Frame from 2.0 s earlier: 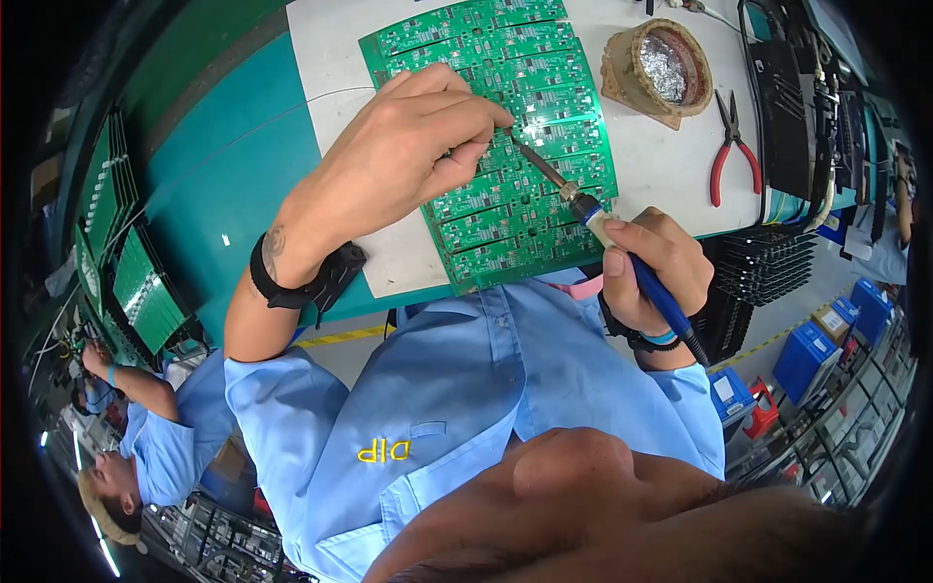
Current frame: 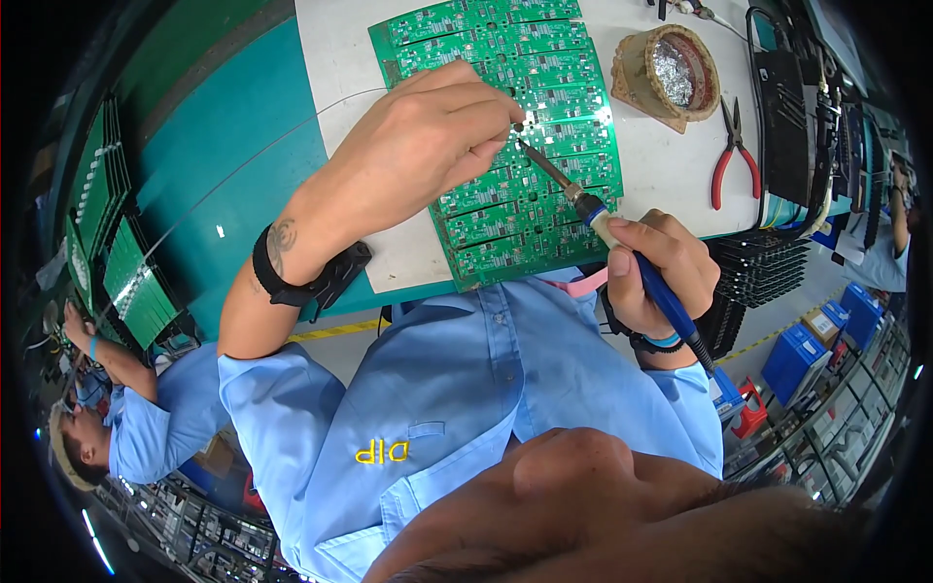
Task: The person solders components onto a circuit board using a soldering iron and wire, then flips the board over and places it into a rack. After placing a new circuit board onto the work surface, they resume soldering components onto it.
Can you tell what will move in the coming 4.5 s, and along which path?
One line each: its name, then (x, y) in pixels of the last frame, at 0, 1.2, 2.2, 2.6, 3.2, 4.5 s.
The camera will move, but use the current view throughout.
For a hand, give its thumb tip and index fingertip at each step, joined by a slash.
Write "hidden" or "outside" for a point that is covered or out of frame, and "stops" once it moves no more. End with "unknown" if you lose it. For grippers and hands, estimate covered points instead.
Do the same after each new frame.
blue-handled soldering iron: (602, 223) (614, 202) (606, 204) stops
thin solder wire: hidden (316, 104) (320, 119) (321, 134) (319, 122) (318, 118)
right hand: (615, 242)/(619, 218) (619, 222)/(629, 199) (616, 222)/(620, 199) stops

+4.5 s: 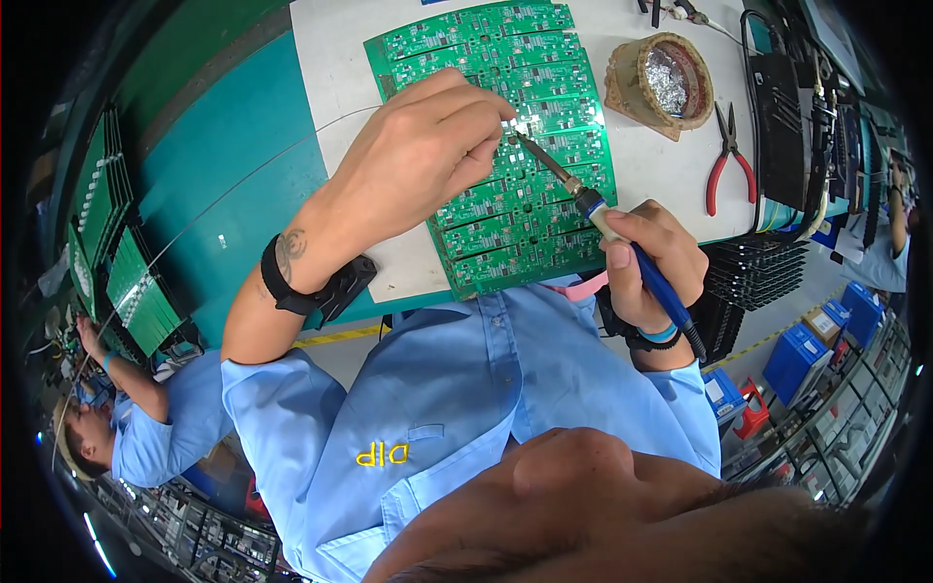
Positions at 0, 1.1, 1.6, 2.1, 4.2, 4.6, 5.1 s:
blue-handled soldering iron: (604, 219) (680, 211) (581, 198) (657, 179) (596, 204) (589, 198) (587, 198)
thin solder wire: (316, 131) (314, 87) hidden hidden (308, 94) (310, 97) (308, 108)
left hand: (483, 144)/(485, 136) (491, 125)/(480, 116) (509, 231)/(499, 220) (470, 157)/(464, 147) (465, 129)/(482, 114) (465, 127)/(486, 112) (461, 128)/(452, 125)
right hand: (605, 236)/(613, 214) (656, 211)/(677, 186) (545, 241)/(578, 199) (624, 217)/(655, 180) (604, 224)/(612, 200) (594, 220)/(604, 196) (592, 222)/(602, 197)

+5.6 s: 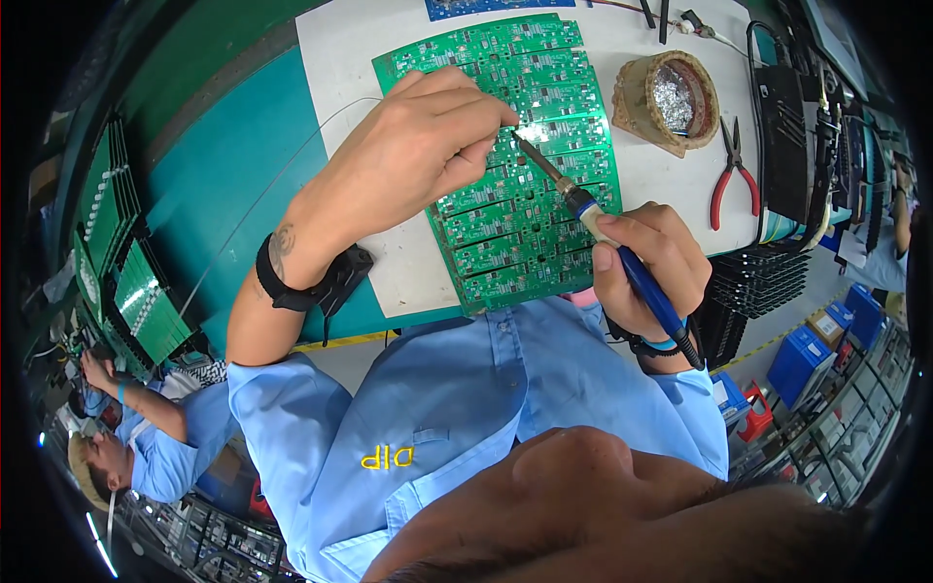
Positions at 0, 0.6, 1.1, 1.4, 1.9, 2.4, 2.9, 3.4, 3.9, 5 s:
blue-handled soldering iron: (593, 217) (596, 222) (599, 222) (615, 223) (609, 202) (602, 198) (600, 199) (601, 204) (600, 205) (610, 191)
thin solder wire: (319, 128) (319, 132) (320, 133) (322, 142) (320, 116) (323, 135) (322, 129) (324, 138) (322, 134) (308, 105)
left hand: (479, 145)/(496, 130) (483, 151)/(497, 133) (485, 151)/(496, 135) (483, 148)/(492, 134) (480, 124)/(478, 116) (487, 126)/(488, 118) (488, 128)/(490, 120) (491, 130)/(492, 121) (489, 130)/(491, 121) (470, 114)/(476, 107)
right hand: (599, 241)/(608, 217) (602, 245)/(612, 221) (602, 241)/(613, 220) (616, 243)/(629, 219) (611, 222)/(622, 197) (602, 219)/(613, 192) (601, 222)/(610, 196) (603, 225)/(612, 200) (603, 227)/(615, 202) (624, 232)/(627, 198)

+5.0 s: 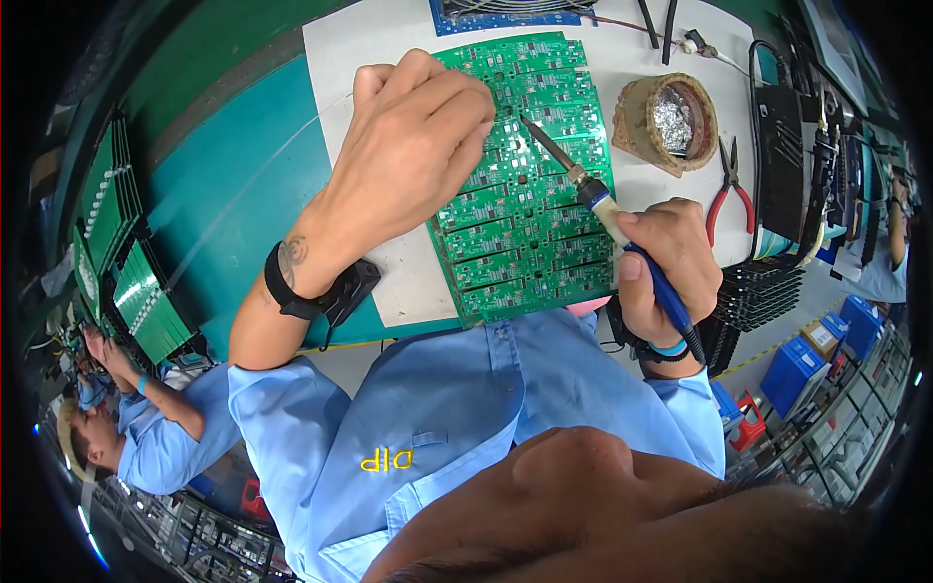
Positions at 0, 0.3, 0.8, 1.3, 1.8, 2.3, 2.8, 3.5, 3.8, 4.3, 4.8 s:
blue-handled soldering iron: (606, 210) (594, 205) (588, 203) (589, 203) (592, 203) (603, 211) (696, 224) (657, 255) (665, 260) (653, 292) (666, 248)
thin solder wire: (313, 115) (314, 109) (317, 109) (319, 115) (318, 113) (316, 119) (311, 107) (183, 161) (179, 181) (243, 156) (325, 135)
green circuit board panel: (510, 175) (510, 175) (510, 175) (510, 175) (510, 175) (510, 175) (510, 175) (519, 179) (518, 183) (509, 210) (510, 212)
left hand: (473, 128)/(479, 122) (468, 136)/(474, 133) (475, 136)/(476, 134) (479, 137)/(480, 134) (483, 140)/(484, 133) (479, 144)/(483, 136) (432, 77)/(425, 72) (414, 58)/(411, 50) (414, 64)/(411, 52) (433, 84)/(426, 76) (473, 139)/(470, 133)
right hand: (619, 250)/(623, 218) (604, 244)/(609, 211) (599, 243)/(602, 211) (601, 246)/(601, 209) (608, 245)/(608, 205) (621, 248)/(622, 213) (690, 277)/(714, 241) (600, 287)/(636, 267) (600, 286)/(643, 271) (585, 315)/(631, 309) (649, 300)/(670, 253)

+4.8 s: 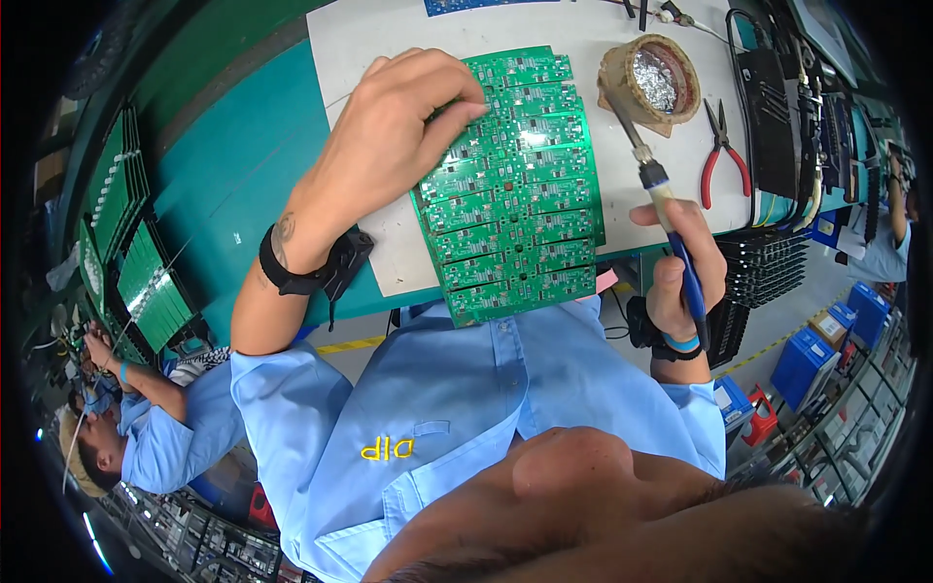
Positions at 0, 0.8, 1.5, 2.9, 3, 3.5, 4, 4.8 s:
blue-handled soldering iron: (660, 197) (621, 197) (586, 198) (585, 184) (585, 183) (586, 182) (583, 182) (579, 191)
left hand: (466, 107)/(463, 101) (465, 140)/(468, 131) (465, 142)/(465, 134) (469, 130)/(466, 122) (469, 130)/(466, 122) (468, 129)/(464, 123) (468, 130)/(464, 122) (474, 128)/(471, 117)

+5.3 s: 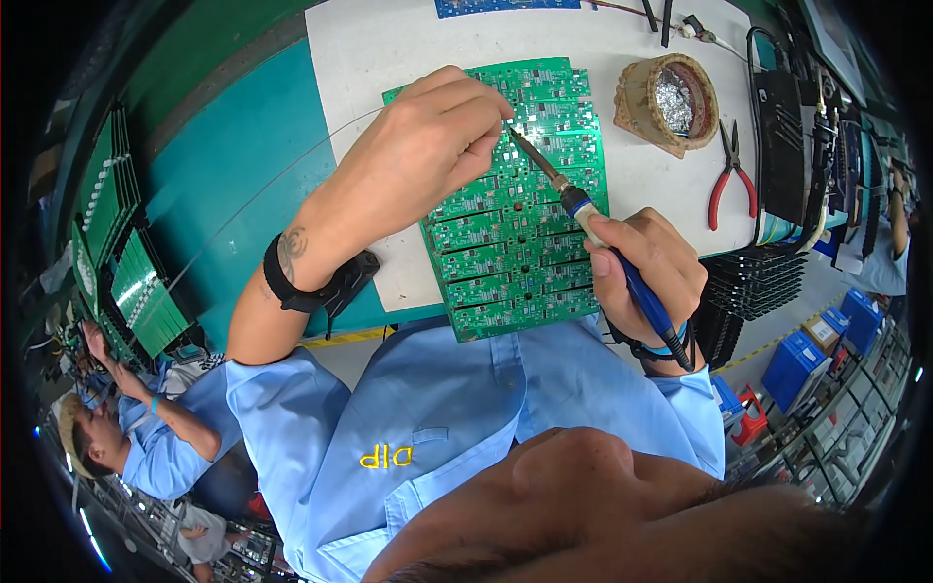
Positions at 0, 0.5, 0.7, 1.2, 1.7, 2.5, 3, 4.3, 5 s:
blue-handled soldering iron: (592, 218) (595, 221) (594, 219) (591, 216) (707, 216) (591, 198) (583, 197) (583, 200) (594, 196)
thin solder wire: (327, 137) (327, 132) (326, 140) (325, 131) (324, 115) (322, 120) stops
left hand: (485, 143)/(483, 133) (483, 141)/(491, 128) (484, 142)/(490, 129) (487, 143)/(488, 130) (484, 115)/(484, 100) (471, 133)/(472, 122) (472, 130)/(484, 108) (483, 129)/(487, 114) (482, 130)/(490, 111)

